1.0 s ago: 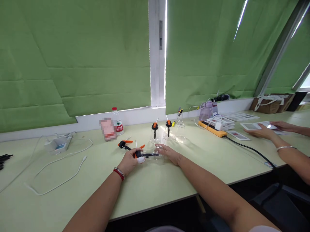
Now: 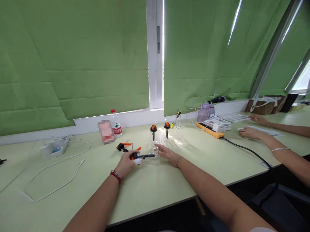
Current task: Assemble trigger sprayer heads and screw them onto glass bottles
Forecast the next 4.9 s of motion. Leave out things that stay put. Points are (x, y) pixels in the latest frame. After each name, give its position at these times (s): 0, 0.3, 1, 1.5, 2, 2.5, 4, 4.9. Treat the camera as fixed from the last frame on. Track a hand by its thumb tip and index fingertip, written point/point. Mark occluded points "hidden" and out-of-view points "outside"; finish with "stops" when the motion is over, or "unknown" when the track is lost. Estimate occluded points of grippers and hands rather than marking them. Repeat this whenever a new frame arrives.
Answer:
right hand: (158, 152)/(154, 146) (158, 156)/(154, 147) (158, 153)/(155, 145) (159, 146)/(155, 153) (159, 151)/(154, 150) (159, 146)/(155, 151) (160, 148)/(154, 149) unknown

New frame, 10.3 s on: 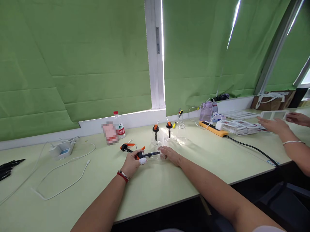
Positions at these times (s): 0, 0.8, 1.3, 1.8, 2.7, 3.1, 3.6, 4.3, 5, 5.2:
black and orange sprayer head: (140, 155) (139, 156) (139, 155) (139, 155) (139, 155) (138, 151) (144, 141) (149, 133) stops
clear glass bottle: (156, 153) (156, 154) (155, 153) (155, 152) (155, 154) (153, 154) (151, 154) (151, 150) (150, 145) (150, 145)
left hand: (147, 161)/(145, 152) (147, 163)/(145, 152) (146, 161)/(144, 152) (147, 160)/(144, 151) (146, 161)/(144, 152) (144, 155)/(136, 143) (149, 162)/(141, 141) (139, 159)/(138, 153) (136, 158)/(137, 153) (135, 160)/(139, 155)
right hand: (160, 148)/(158, 151) (160, 150)/(157, 150) (161, 152)/(156, 145) (161, 150)/(156, 144) (160, 152)/(156, 148) (159, 153)/(155, 146) (157, 156)/(155, 147) (157, 162)/(152, 159) (157, 160)/(149, 156) (158, 159)/(153, 157)

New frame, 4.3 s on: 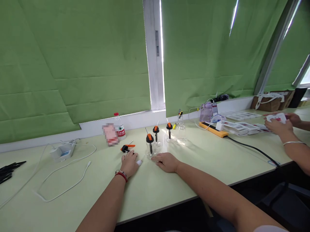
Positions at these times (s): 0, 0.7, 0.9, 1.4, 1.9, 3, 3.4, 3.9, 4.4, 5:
black and orange sprayer head: (125, 149) (125, 149) (128, 148) (127, 156) (135, 158) (133, 160) (133, 160) (131, 155) (132, 155) (140, 157)
clear glass bottle: (181, 135) (181, 135) (181, 135) (181, 135) (181, 134) (183, 136) (178, 140) (171, 147) (165, 148) (158, 154)
left hand: (140, 160)/(139, 154) (136, 160)/(137, 155) (136, 161)/(139, 157) (144, 161)/(145, 163) (136, 155)/(136, 150) unknown
right hand: (158, 163)/(152, 160) (157, 161)/(150, 157) (158, 160)/(153, 158) (180, 141)/(183, 134) (178, 142)/(186, 133) (179, 139)/(186, 133) (182, 144)/(177, 138) (178, 154)/(169, 146) (169, 145)/(166, 145) (162, 151)/(160, 149)

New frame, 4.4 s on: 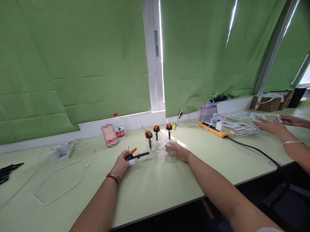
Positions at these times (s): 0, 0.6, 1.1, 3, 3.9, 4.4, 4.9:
black and orange sprayer head: (131, 157) (139, 159) (141, 160) (142, 161) (139, 160) (137, 158) (134, 158)
clear glass bottle: (165, 149) (157, 155) (158, 157) (158, 159) (156, 157) (153, 154) (150, 154)
left hand: (137, 160)/(132, 155) (148, 164)/(141, 158) (151, 166)/(144, 158) (152, 169)/(147, 160) (148, 166)/(144, 158) (146, 163)/(142, 157) (144, 163)/(140, 156)
right hand: (169, 146)/(166, 146) (161, 152)/(160, 150) (160, 153)/(159, 151) (162, 145)/(157, 152) (160, 153)/(158, 153) (161, 154)/(157, 144) (154, 145)/(156, 152)

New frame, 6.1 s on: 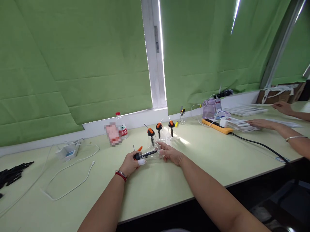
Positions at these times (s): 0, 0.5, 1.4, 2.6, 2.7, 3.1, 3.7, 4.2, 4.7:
right hand: (159, 150)/(156, 144) (160, 144)/(159, 152) (160, 149)/(157, 145) (160, 145)/(157, 147) (160, 148)/(157, 143) (160, 145)/(157, 150) (159, 145)/(156, 148) (159, 147)/(156, 146) (160, 152)/(156, 143)

